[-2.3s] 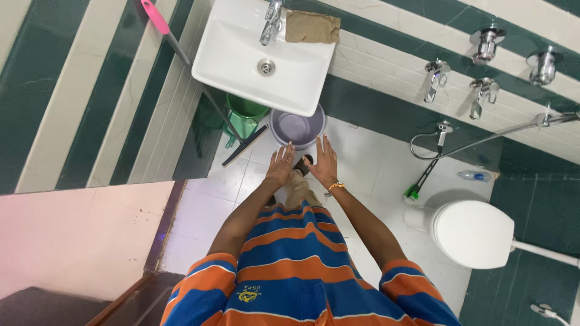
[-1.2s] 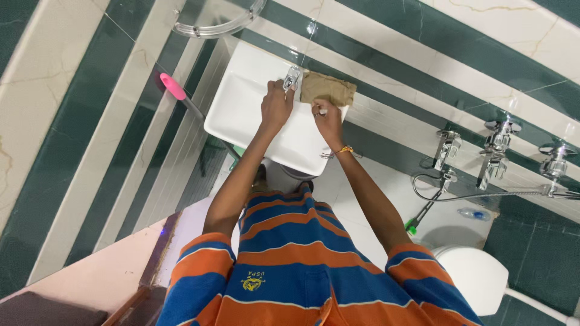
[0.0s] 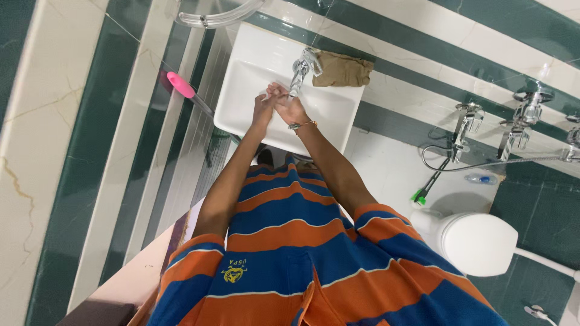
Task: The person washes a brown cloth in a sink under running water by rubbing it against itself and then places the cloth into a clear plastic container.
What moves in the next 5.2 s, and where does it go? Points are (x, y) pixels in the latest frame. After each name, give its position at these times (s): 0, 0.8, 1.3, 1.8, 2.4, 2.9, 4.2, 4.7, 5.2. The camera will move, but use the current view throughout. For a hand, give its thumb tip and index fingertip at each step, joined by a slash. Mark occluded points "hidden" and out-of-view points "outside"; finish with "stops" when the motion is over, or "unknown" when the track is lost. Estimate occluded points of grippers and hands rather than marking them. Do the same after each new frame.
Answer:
left hand: (276, 94)/(266, 96) (298, 96)/(296, 96) (271, 97)/(280, 100) (290, 115)/(295, 120) (281, 110)/(285, 106) (289, 101)/(293, 104) (292, 110)/(289, 107) (278, 109)/(274, 102) (276, 100)/(276, 96)
right hand: (283, 86)/(272, 81) (284, 113)/(282, 104) (277, 91)/(274, 91) (289, 137)/(294, 141) (290, 109)/(284, 106) (297, 107)/(293, 109) (306, 98)/(301, 98) (315, 97)/(308, 94) (306, 103)/(301, 104)

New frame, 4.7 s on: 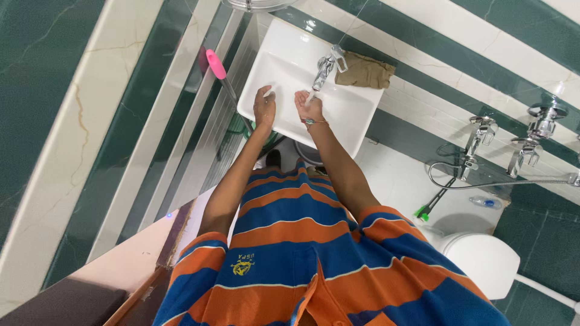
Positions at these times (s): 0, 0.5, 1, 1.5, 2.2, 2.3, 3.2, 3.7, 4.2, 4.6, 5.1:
brown cloth: (365, 72) (365, 72) (365, 72) (365, 72) (365, 72) (365, 72) (365, 72) (305, 80) (289, 79) (326, 93) (324, 104)
chrome faucet lever: (339, 59) (339, 59) (339, 59) (339, 59) (339, 59) (339, 59) (290, 63) (288, 62) (288, 59) (281, 59) (281, 56)
left hand: (272, 94)/(269, 87) (272, 86)/(273, 83) (271, 88)/(270, 86) (266, 87)/(265, 84) (281, 78)/(278, 74) (281, 79)/(278, 73) (317, 68)/(295, 50) (313, 62)/(293, 53) (304, 65)/(288, 51) (288, 65)/(280, 44) (284, 62)/(276, 42)
right hand: (311, 87)/(305, 84) (302, 92)/(297, 93) (298, 78)/(295, 78) (290, 74)/(286, 70) (303, 91)/(296, 91) (291, 83)/(282, 82) (320, 86)/(316, 86) (328, 83)/(333, 65) (328, 70)/(329, 66) (366, 76)/(357, 65) (366, 84)/(359, 77)

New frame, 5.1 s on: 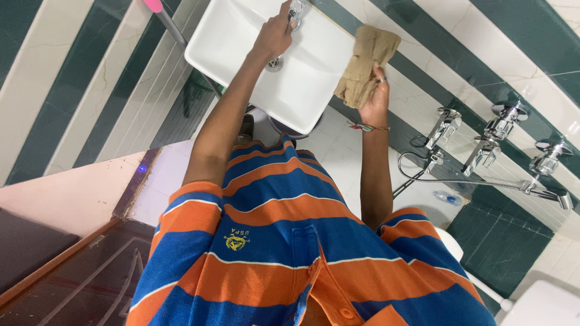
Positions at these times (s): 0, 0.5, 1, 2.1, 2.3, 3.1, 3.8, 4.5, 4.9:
brown cloth: (365, 65) (343, 96) (319, 82) (300, 28) (302, 34) (323, 76) (326, 52) (319, 40) (333, 72)
chrome faucet lever: (296, 12) (275, 11) stops
left hand: (292, 22)/outside (323, 100)/(309, 80) (313, 87)/(305, 72) (292, 80)/(286, 62) (296, 83)/(290, 57) (312, 111)/(312, 84) (318, 80)/(312, 56) (322, 64)/(311, 46) (336, 100)/(329, 84)
right hand: (377, 66)/(369, 57) (357, 99)/(357, 82) (334, 83)/(342, 71) (314, 57)/(318, 37) (314, 75)/(320, 49) (318, 101)/(312, 74) (321, 74)/(313, 47) (315, 62)/(312, 32) (334, 97)/(329, 72)

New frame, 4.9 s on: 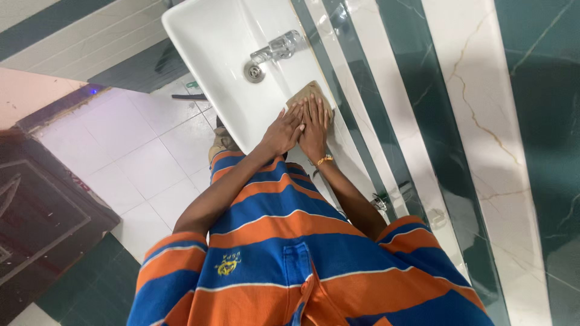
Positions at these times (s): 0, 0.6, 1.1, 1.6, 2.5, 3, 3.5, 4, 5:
brown cloth: (310, 102) (313, 75) (307, 64) (318, 91) (307, 86) (298, 79) (290, 108) (297, 100) (316, 116)
left hand: (302, 126)/(301, 108) (304, 95)/(296, 77) (311, 79)/(298, 58) (316, 121)/(312, 96) (284, 108)/(302, 87) (280, 84)/(290, 78) (276, 132)/(284, 106) (287, 103)/(289, 84) (313, 116)/(309, 114)
right hand: (301, 122)/(305, 99) (299, 89)/(295, 65) (299, 80)/(302, 60) (310, 106)/(313, 85) (298, 109)/(303, 80) (290, 90)/(287, 81) (286, 129)/(288, 109) (288, 110)/(288, 87) (318, 126)/(333, 114)

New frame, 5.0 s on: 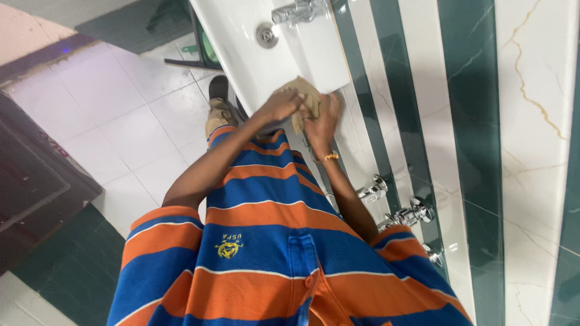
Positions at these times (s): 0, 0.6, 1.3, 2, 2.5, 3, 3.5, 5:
brown cloth: (304, 98) (297, 94) (306, 93) (282, 48) (299, 76) (296, 85) (281, 88) (215, 91)
left hand: (301, 97)/(297, 94) (304, 97)/(302, 81) (298, 97)/(297, 87) (277, 46)/(294, 47) (299, 78)/(302, 77) (295, 88)/(292, 76) (279, 100)/(277, 82) (205, 113)/(205, 91)
right hand: (304, 109)/(321, 97) (306, 94)/(312, 85) (315, 104)/(321, 78) (285, 53)/(283, 39) (303, 83)/(306, 72) (297, 88)/(310, 83) (276, 131)/(283, 92) (212, 114)/(204, 105)

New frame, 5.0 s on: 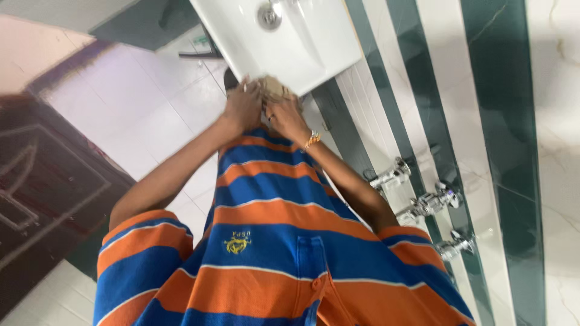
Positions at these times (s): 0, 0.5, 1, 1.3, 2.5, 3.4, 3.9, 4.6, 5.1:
brown cloth: (272, 91) (265, 65) (255, 52) (248, 79) (250, 56) (255, 54) (271, 60) (264, 54) (253, 68)
left hand: (260, 113)/(260, 91) (254, 83)/(253, 66) (248, 74)/(253, 65) (243, 99)/(247, 85) (246, 69)/(250, 67) (253, 66)/(255, 56) (269, 74)/(268, 74) (260, 67)/(266, 58) (251, 77)/(251, 70)
right hand: (271, 113)/(264, 105) (262, 87)/(257, 64) (253, 76)/(252, 72) (251, 107)/(253, 104) (253, 76)/(256, 63) (257, 76)/(260, 56) (272, 85)/(270, 77) (265, 79)/(259, 72) (251, 88)/(255, 70)

